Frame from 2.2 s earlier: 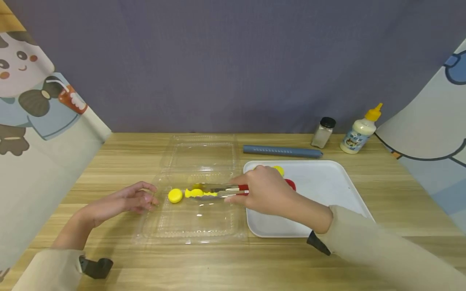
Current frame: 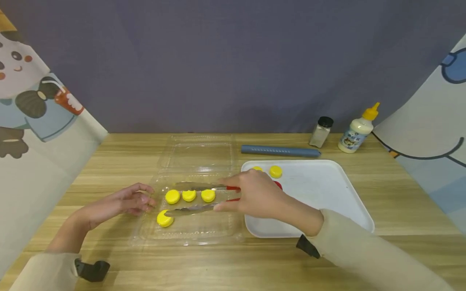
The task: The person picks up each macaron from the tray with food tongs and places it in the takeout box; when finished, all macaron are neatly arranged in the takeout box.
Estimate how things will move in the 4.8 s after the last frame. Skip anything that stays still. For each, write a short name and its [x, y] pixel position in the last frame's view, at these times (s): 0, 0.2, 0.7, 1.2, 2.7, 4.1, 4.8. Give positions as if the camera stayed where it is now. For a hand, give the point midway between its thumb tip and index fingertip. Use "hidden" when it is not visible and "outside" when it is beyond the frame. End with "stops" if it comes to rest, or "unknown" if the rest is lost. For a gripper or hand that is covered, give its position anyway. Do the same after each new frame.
metal tongs with red handle: [226, 197] [238, 189] [270, 175] [300, 172] [315, 174] [307, 174] [273, 178]
yellow macaron: [275, 171] [275, 171] [275, 171] [275, 171] [277, 170] [261, 169] [226, 178]
right hand: [217, 198] [230, 191] [261, 176] [295, 172] [309, 176] [298, 176] [262, 180]

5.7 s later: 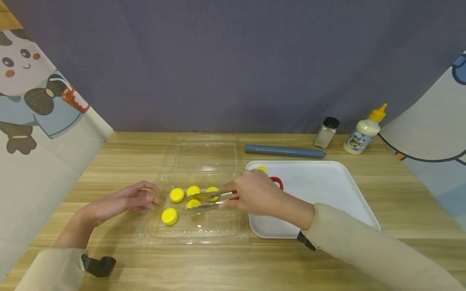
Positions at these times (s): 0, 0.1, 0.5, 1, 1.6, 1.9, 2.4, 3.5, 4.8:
metal tongs with red handle: [233, 196] [231, 197] [226, 202] [235, 189] [264, 178] [281, 172] [301, 172] [299, 174] [284, 180]
yellow macaron: [261, 171] [261, 171] [261, 171] [261, 171] [261, 171] [261, 171] [261, 171] [261, 170] [236, 180]
right hand: [222, 201] [220, 202] [219, 208] [226, 193] [256, 178] [274, 171] [293, 170] [293, 176] [273, 183]

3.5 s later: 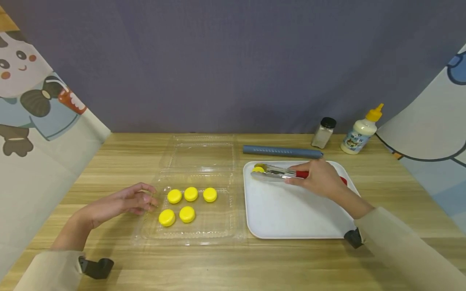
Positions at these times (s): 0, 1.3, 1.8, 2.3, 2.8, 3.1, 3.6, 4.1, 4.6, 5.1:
metal tongs with red handle: [297, 174] [281, 180] [258, 194] [248, 198] [245, 200] [244, 200] [244, 201] [249, 200] [257, 197] [280, 182]
yellow macaron: [258, 171] [233, 180] [214, 201] [206, 209] [206, 212] stops
right hand: [291, 176] [271, 184] [248, 200] [239, 205] [241, 211] [239, 210] [238, 211] [238, 205] [247, 200] [274, 181]

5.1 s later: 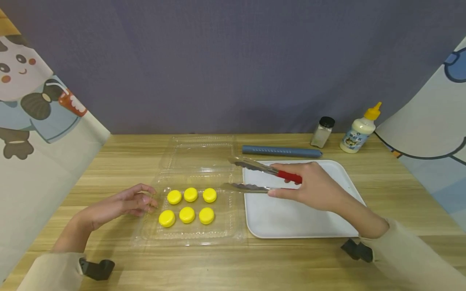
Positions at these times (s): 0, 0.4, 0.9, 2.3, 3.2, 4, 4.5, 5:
metal tongs with red handle: [279, 182] [310, 176] [349, 174] [383, 196] stops
right hand: [273, 181] [307, 175] [352, 170] [387, 197] [385, 198] [375, 170] [304, 152] [256, 152]

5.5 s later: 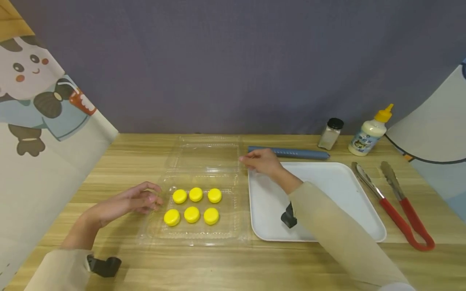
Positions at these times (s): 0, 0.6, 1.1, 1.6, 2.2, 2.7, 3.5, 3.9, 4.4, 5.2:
left hand: [158, 197] [158, 196] [158, 197] [158, 196] [156, 199] [157, 198] [160, 196] [156, 187] [156, 185] [161, 187]
right hand: [244, 159] [243, 153] [244, 144] [245, 139] [248, 144] [245, 136] [251, 146] [246, 170] [250, 206] [253, 226]

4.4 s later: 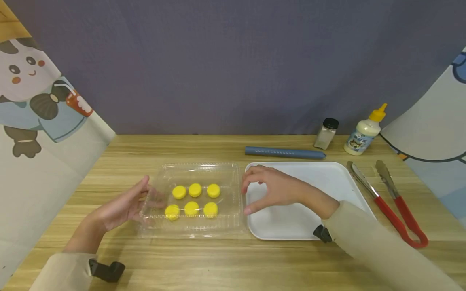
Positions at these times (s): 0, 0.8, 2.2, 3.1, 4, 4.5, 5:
left hand: [153, 186] [157, 187] [145, 229] [145, 231] [145, 228] stops
right hand: [246, 205] [249, 225] [246, 227] [244, 229] [242, 230] [244, 227] [246, 226]

